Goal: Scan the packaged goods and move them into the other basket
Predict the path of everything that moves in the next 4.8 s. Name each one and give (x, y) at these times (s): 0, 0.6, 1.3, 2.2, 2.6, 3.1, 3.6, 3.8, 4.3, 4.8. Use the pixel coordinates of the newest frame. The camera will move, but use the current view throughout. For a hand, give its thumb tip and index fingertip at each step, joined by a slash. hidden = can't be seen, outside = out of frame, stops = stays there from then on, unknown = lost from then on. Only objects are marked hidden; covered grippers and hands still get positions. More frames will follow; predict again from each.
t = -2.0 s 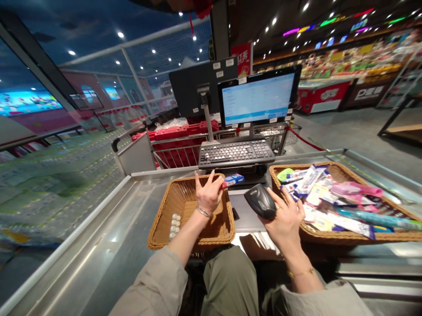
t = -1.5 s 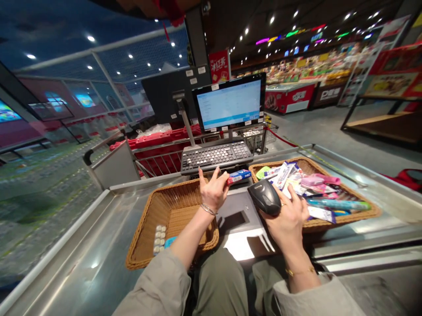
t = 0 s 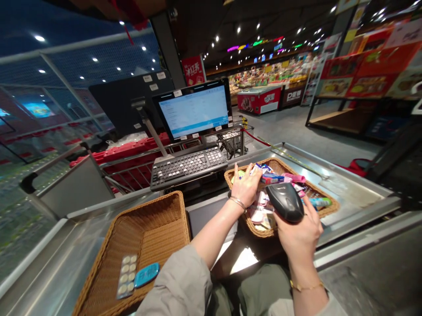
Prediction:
black handheld barcode scanner: (286, 202) (271, 203) (208, 218) (208, 220) (210, 219) (210, 220) stops
light blue flat mint box: (147, 275) (147, 275) (147, 275) (153, 276) (154, 270) (157, 251) (158, 256) (157, 257) (156, 267) (159, 267)
left hand: (256, 181)/(264, 172) (225, 206)/(222, 186) (147, 240)/(150, 224) (152, 287)/(162, 269) (156, 278)/(165, 255) (162, 250)/(161, 245) (160, 259)/(158, 252) (158, 260)/(158, 251) (147, 269)/(158, 255) (158, 281)/(156, 264)
right hand: (272, 207)/(287, 200) (260, 210)/(274, 201) (205, 229)/(210, 216) (205, 231)/(207, 222) (207, 231)/(211, 221) (207, 230)/(211, 220) (209, 230)/(212, 221) stops

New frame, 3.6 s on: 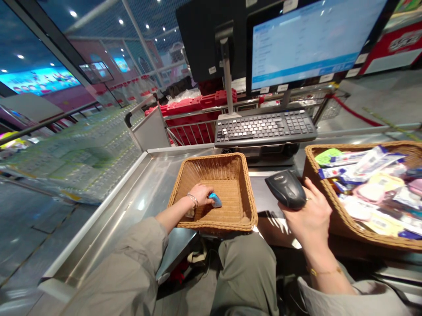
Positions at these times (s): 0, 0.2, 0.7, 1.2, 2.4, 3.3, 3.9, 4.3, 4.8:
black handheld barcode scanner: (286, 189) (287, 190) (289, 190) (290, 190) (285, 190) (281, 192) (297, 192) (342, 193) outside
light blue flat mint box: (215, 200) (214, 200) (212, 206) (214, 208) (254, 164) (258, 164) (264, 165) (300, 163) (364, 171)
left hand: (213, 202)/(212, 196) (212, 202)/(212, 196) (202, 204)/(211, 198) (210, 216)/(208, 204) (243, 168)/(247, 160) (245, 169)/(249, 161) (250, 170)/(255, 162) (278, 168)/(284, 159) (331, 172)/(339, 162)
right hand: (281, 199)/(287, 192) (282, 198)/(288, 192) (284, 199)/(290, 190) (285, 199)/(290, 192) (286, 198)/(289, 187) (278, 200)/(281, 189) (298, 200)/(300, 191) (336, 200)/(354, 184) (408, 207)/outside

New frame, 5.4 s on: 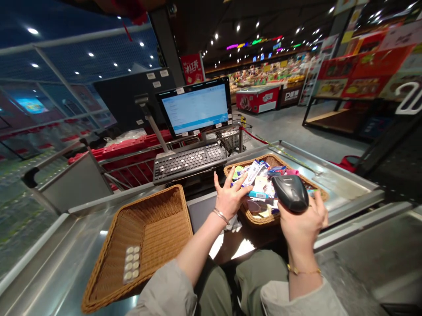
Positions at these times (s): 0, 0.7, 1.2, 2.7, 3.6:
black handheld barcode scanner: (290, 193) (288, 192) (249, 194) (200, 210) (202, 210)
light blue flat mint box: (257, 195) (262, 197) hidden (249, 201) (249, 201)
left hand: (248, 194)/(252, 188) (257, 202)/(256, 187) (222, 204)/(221, 187) (139, 283)/(148, 252) (147, 253)/(151, 254)
right hand: (277, 196)/(296, 190) (277, 197)/(294, 189) (244, 201)/(255, 186) (198, 219)/(201, 211) (201, 219)/(204, 209)

